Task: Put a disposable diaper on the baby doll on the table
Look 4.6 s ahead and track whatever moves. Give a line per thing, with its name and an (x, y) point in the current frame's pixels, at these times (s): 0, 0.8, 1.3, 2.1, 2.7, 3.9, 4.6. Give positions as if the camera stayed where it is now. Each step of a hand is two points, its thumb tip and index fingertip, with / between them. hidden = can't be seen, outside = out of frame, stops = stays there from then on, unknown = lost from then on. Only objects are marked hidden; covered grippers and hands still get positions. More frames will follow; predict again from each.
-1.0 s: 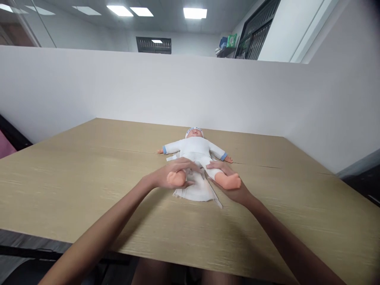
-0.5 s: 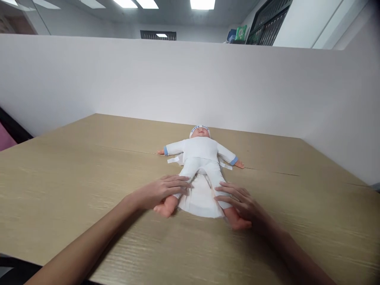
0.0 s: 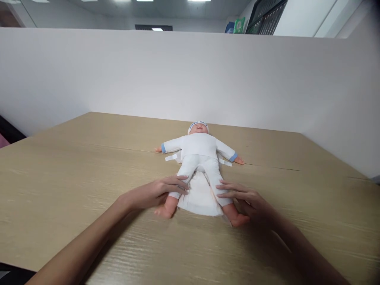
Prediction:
baby doll in white outfit: (199, 154) (198, 168) stops
white disposable diaper: (200, 192) (202, 176) (200, 159) (202, 178) (200, 183) (197, 178) (198, 181)
left hand: (173, 194)/(191, 197) (191, 173)/(190, 174) (192, 141)/(192, 145) (213, 165)/(212, 161) (221, 178)/(219, 166) (193, 166)/(196, 152) (166, 164)/(163, 170)
right hand: (233, 199)/(219, 198) (221, 177)/(219, 183) (209, 145)/(208, 149) (231, 182)/(237, 185) (230, 184)/(238, 192) (216, 186)/(210, 166) (183, 167)/(187, 166)

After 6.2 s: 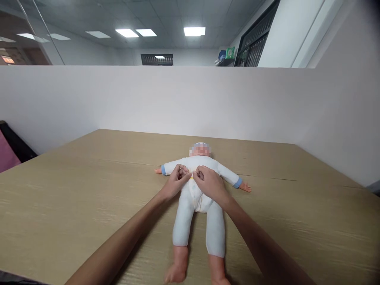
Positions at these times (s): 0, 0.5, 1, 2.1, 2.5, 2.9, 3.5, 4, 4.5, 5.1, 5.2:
baby doll in white outfit: (200, 179) (200, 179) (200, 179) (200, 179) (200, 179) (200, 179) (200, 179) (200, 179) (203, 175) (221, 212) outside
white disposable diaper: (199, 192) (198, 190) (201, 189) (204, 190) (204, 192) (203, 192) (204, 193) (204, 193) (205, 188) (231, 230) outside
left hand: (192, 173)/(187, 173) (196, 193)/(190, 196) (198, 209)/(188, 209) (199, 212)/(195, 203) (199, 212)/(190, 198) (201, 210)/(194, 207) (201, 206)/(193, 204) (194, 203)/(192, 198) (184, 175)/(180, 163) (187, 205)/(178, 194) outside/(177, 274)
right hand: (195, 174)/(201, 180) (202, 201)/(203, 202) (205, 207)/(213, 216) (205, 211)/(211, 208) (210, 207)/(218, 205) (208, 207)/(213, 211) (210, 205)/(214, 209) (218, 215)/(215, 205) (226, 179)/(233, 166) (241, 195)/(237, 187) (266, 245)/(253, 218)

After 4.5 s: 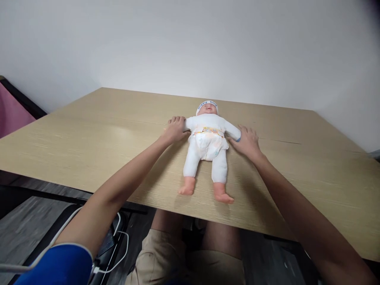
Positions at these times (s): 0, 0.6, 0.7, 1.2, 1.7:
baby doll in white outfit: (207, 133) (222, 158) (244, 220) outside outside
white disposable diaper: (208, 145) (227, 172) (257, 246) outside outside
left hand: (189, 132)/(185, 121) (192, 151)/(185, 144) (194, 206)/(185, 189) outside outside
right hand: (229, 137)/(238, 126) (241, 147)/(239, 141) (255, 178)/(248, 162) (224, 270)/(208, 245) outside/(219, 277)

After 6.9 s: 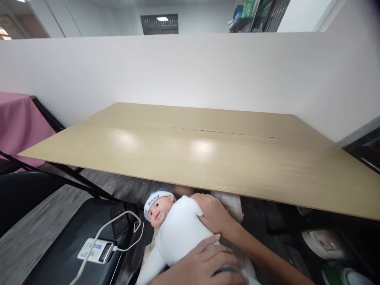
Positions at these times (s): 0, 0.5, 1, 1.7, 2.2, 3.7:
baby doll in white outfit: (193, 244) (227, 240) (220, 201) (211, 165) (205, 141) (205, 125)
left hand: outside/(242, 278) (174, 217)/(174, 191) (188, 182)/(192, 164) (186, 157)/(178, 151) (185, 136)/(179, 130) (177, 126)/(176, 120)
right hand: (201, 212)/(193, 207) (238, 197)/(235, 181) (246, 183)/(247, 181) (236, 162)/(237, 158) (230, 143)/(230, 140) (230, 133)/(232, 129)

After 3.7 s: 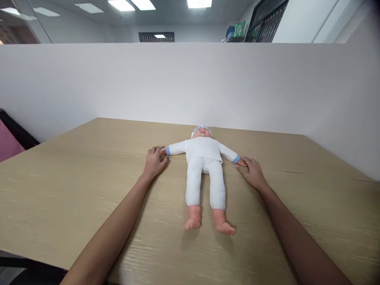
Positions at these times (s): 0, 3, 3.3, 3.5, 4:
right hand: (237, 166)/(239, 159) outside/(192, 247) (196, 284)/(191, 244) stops

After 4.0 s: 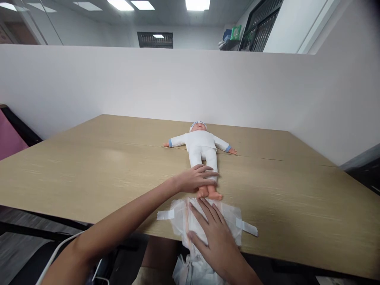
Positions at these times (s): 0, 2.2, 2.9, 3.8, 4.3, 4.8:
white disposable diaper: (202, 235) (200, 173) (200, 173) (200, 168) (201, 149) (201, 152)
left hand: (201, 187)/(216, 187) (196, 170)/(201, 160) (181, 173)/(194, 169) (192, 172)/(191, 173) unknown
right hand: (192, 231)/(189, 206) (219, 164)/(214, 159) (223, 178)/(212, 175) (213, 178)/(208, 172) (210, 138)/(209, 142) (207, 143)/(207, 145)

